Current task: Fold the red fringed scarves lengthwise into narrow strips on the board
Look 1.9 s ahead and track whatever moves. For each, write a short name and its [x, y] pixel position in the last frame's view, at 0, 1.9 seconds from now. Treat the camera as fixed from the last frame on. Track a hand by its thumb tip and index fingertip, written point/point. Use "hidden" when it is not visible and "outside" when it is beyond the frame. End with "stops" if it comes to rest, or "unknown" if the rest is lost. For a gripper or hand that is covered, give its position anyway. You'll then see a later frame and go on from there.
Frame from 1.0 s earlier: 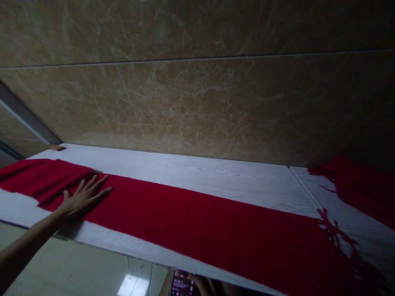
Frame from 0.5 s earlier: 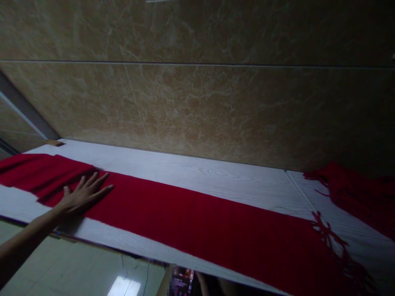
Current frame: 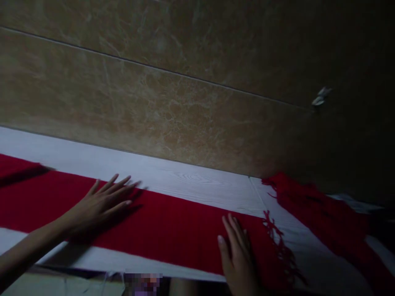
red fringed scarf: [123, 217] [151, 203]
left hand: [124, 202]/[131, 185] [130, 174]/[135, 172]
right hand: [221, 241]/[219, 223] [260, 199]/[249, 191]

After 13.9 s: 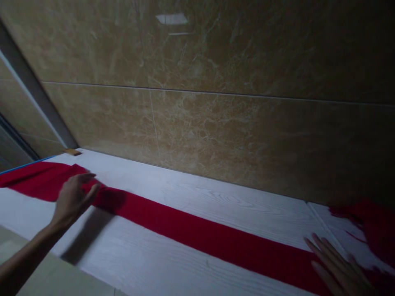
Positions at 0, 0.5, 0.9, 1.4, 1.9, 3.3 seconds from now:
red fringed scarf: [164, 220] [186, 228] [198, 234] [172, 221] [186, 227] [222, 237]
left hand: [108, 185]/[106, 182] [157, 214]/[168, 201] unknown
right hand: [315, 268]/[298, 256] [268, 251]/[268, 229] [252, 249]/[255, 227] [307, 273]/[292, 251] [308, 271]/[299, 244] [338, 279]/[322, 248]

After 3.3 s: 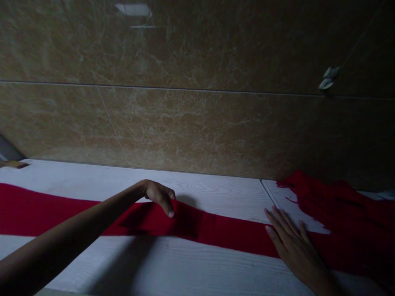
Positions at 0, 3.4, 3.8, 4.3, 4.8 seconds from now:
red fringed scarf: [179, 220] [146, 229] [152, 232] [154, 230] [156, 232]
left hand: [174, 219]/[170, 221] [46, 195]/[43, 203] [134, 230]/[146, 208] [174, 250]/[178, 248] [189, 252]/[189, 252]
right hand: [269, 232]/[263, 213] [221, 205]/[217, 197] [190, 227]/[195, 208] [221, 247]/[213, 244] [229, 254]/[224, 262]

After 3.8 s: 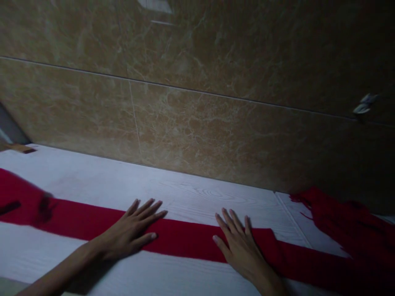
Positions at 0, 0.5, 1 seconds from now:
red fringed scarf: [173, 238] [179, 238] [182, 239]
left hand: [156, 234]/[166, 211] [205, 262]/[208, 260] [217, 264]/[215, 264]
right hand: [212, 236]/[215, 215] [250, 262]/[242, 257] [263, 271]/[258, 279]

